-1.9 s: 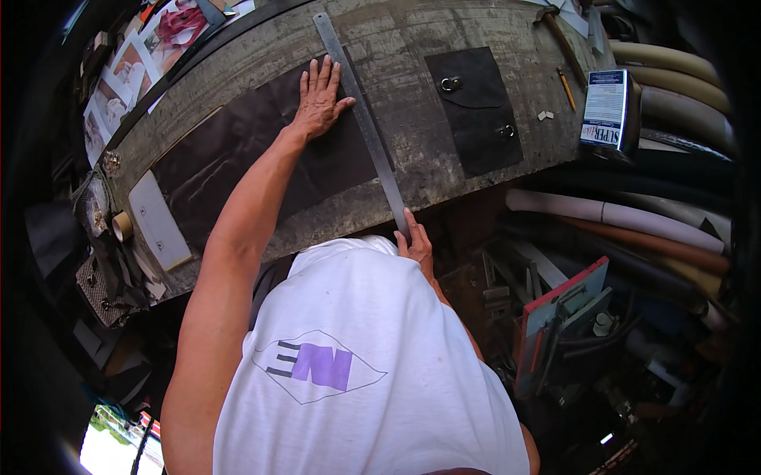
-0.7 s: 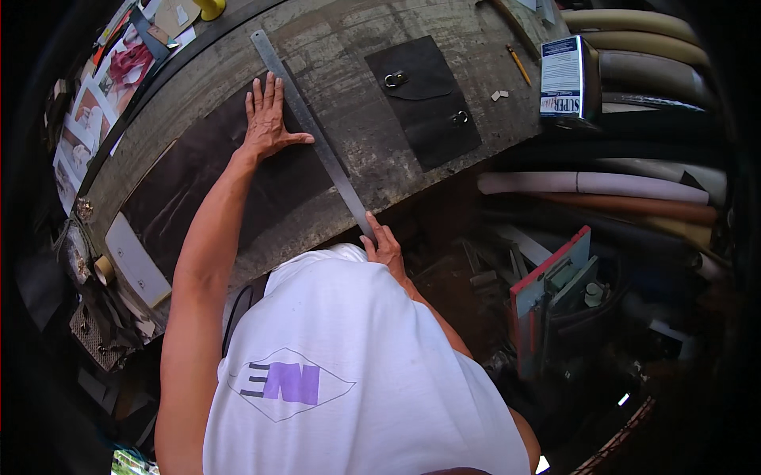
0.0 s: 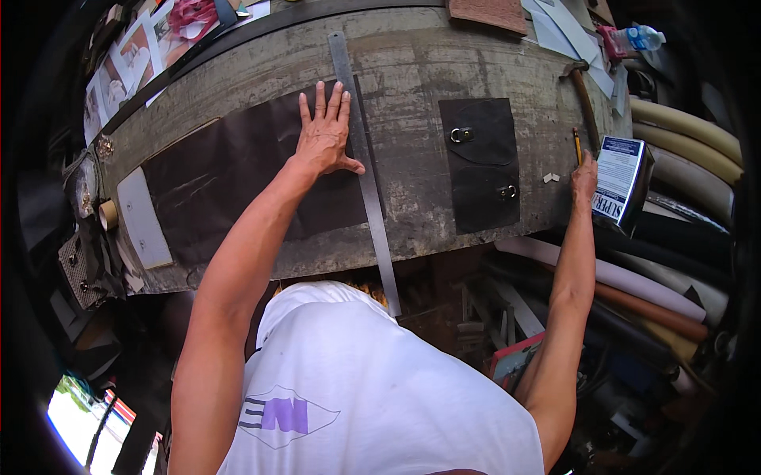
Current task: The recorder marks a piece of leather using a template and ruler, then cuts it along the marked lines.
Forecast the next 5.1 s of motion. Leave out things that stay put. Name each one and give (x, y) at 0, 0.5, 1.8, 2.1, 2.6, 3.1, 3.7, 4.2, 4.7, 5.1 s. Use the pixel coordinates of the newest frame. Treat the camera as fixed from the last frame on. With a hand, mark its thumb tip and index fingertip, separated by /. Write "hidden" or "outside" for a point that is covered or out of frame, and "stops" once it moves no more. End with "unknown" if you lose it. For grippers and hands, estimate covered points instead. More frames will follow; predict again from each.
long steel ruler: (366, 173) (363, 169) (362, 170) (364, 172) (359, 167) (361, 166) (427, 136) (417, 134) stops
yellow pencil: (578, 147) (468, 114) (374, 138) (395, 234) (380, 141) (412, 178) (438, 232) (411, 186) stops
large dark brown leather sheet: (244, 176) (244, 176) (244, 176) (244, 176) (244, 176) (244, 176) (271, 164) (256, 176) (199, 218) (186, 212)
left hand: (361, 173)/(346, 93) (362, 172)/(350, 101) (366, 190)/(352, 105) (366, 189)/(351, 104) (365, 192)/(349, 107) (368, 187)/(351, 106) (180, 189)/(158, 193) (187, 203)/(178, 195) (139, 249)/(135, 238) (140, 238)/(136, 230)
right hand: (581, 166)/(587, 149) (446, 110)/(450, 107) (372, 136)/(369, 122) (391, 229)/(390, 215) (374, 150)/(383, 150) (410, 186)/(405, 164) (433, 234)/(453, 216) (370, 164)/(386, 141) (277, 221)/(280, 192) (241, 192)/(244, 164)

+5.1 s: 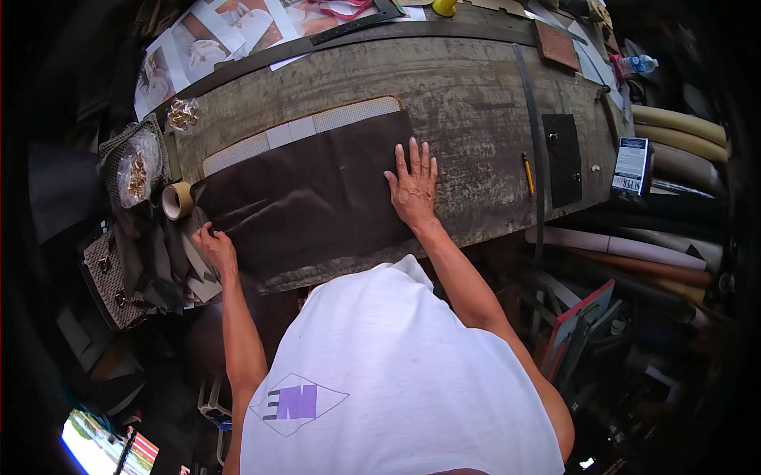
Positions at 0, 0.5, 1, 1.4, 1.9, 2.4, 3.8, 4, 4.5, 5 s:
large dark brown leather sheet: (307, 196) (304, 200) (305, 198) (304, 199) (305, 198) (303, 200) (311, 203) (316, 201) stops
left hand: (215, 232)/(209, 222) (212, 221)/(201, 226) (209, 220)/(196, 226) (209, 220)/(196, 226) (209, 219)/(194, 226) (238, 199)/(214, 186) (246, 184)/(221, 174) (254, 178)/(226, 169) (246, 182)/(212, 174) (240, 184)/(208, 175)
right hand: (390, 174)/(401, 147) (377, 178)/(395, 150) (358, 158)/(380, 128) (357, 160)/(381, 127) (357, 158)/(382, 124) (355, 158)/(379, 125) (372, 151)/(392, 119) (376, 150)/(398, 120) (457, 145)/(469, 128) (522, 178)/(528, 167)

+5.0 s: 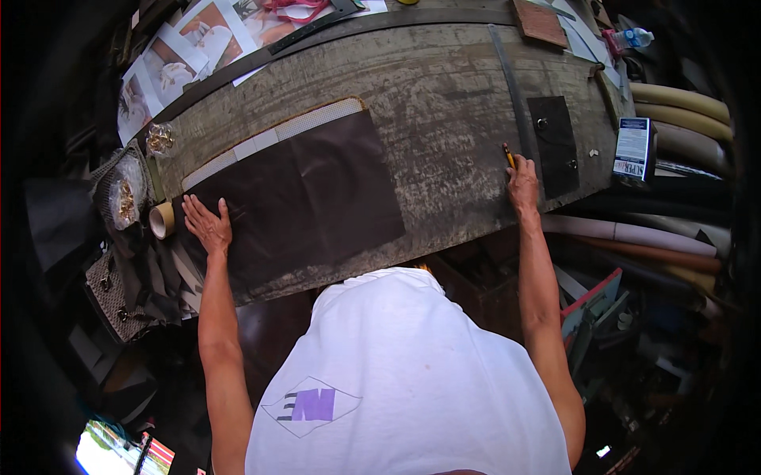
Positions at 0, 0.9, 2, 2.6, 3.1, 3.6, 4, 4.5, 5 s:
yellow pencil: (510, 158) (198, 194) (186, 198) (187, 198) (187, 198) (187, 198) (188, 199) (218, 160) (450, 208)
left hand: (221, 199)/(190, 193) (245, 199)/(207, 190) (247, 202)/(208, 190) unknown
right hand: (511, 168)/(516, 155) (210, 190)/(216, 188) (197, 198)/(194, 190) (198, 197)/(193, 191) (197, 198)/(193, 192) (198, 198)/(194, 191) (199, 198)/(194, 191) (236, 152)/(233, 140) (446, 192)/(448, 186)

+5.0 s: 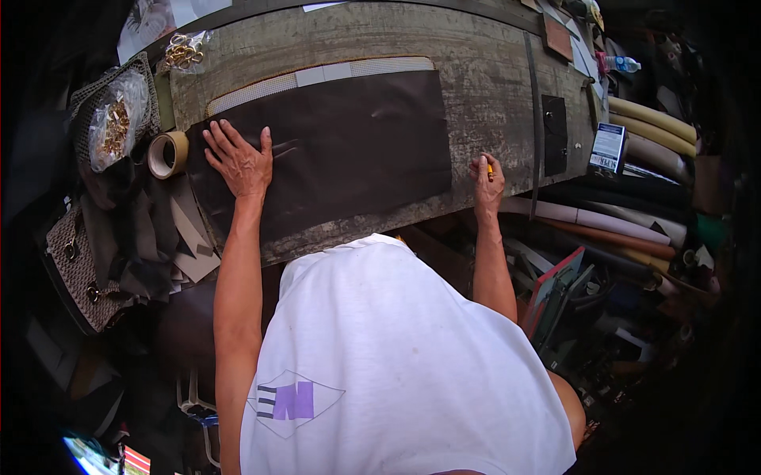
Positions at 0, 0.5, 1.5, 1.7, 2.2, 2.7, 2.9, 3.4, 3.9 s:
yellow pencil: (490, 170) (452, 153) (538, 140) (553, 139) (557, 131) (551, 138) (514, 156) (487, 162) (482, 162)
large dark brown leather sheet: (331, 154) (337, 144) (440, 120) (466, 119) (474, 103) (474, 93) stops
grey template panel with tan edging: (319, 75) (319, 75) (319, 75) (319, 75) (319, 75) (319, 75) (303, 141) (314, 143) (265, 146)
left hand: (265, 130)/(222, 119) (251, 130)/(211, 119) (411, 124)/(397, 99) (444, 121)/(435, 96) (456, 104)/(451, 78) (303, 158)/(273, 170) (246, 215)/(242, 229) (241, 207)/(233, 201) (183, 212)/(176, 205)
right hand: (483, 157)/(480, 153) (435, 160)/(448, 141) (532, 144)/(538, 130) (545, 142)/(552, 130) (549, 133)/(555, 122) (543, 139)/(550, 129) (508, 163)/(510, 150) (480, 167)/(481, 155) (475, 168)/(476, 155)

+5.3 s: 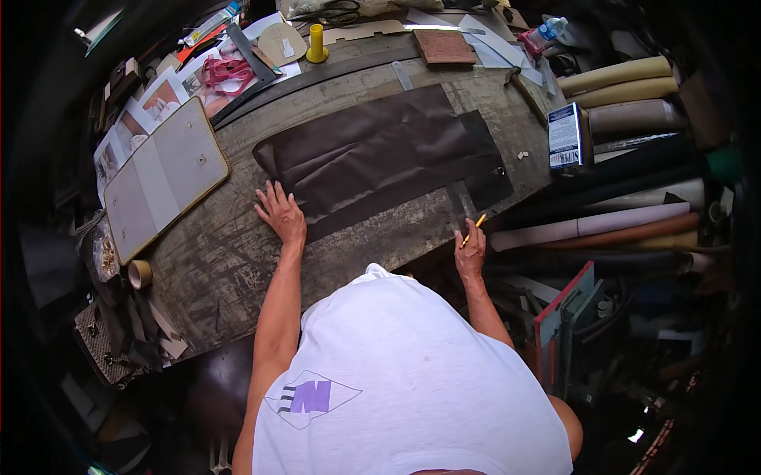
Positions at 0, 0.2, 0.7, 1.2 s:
yellow pencil: (472, 232) (477, 234) (478, 232) (423, 192)
large dark brown leather sheet: (363, 157) (373, 158) (314, 198) (304, 207)
left hand: (290, 195)/(274, 183) (280, 198)/(269, 184) (221, 260)/(207, 254) (245, 253)/(233, 245)
right hand: (455, 233)/(466, 220) (456, 239)/(472, 227) (462, 236)/(472, 226) (419, 204)/(415, 188)

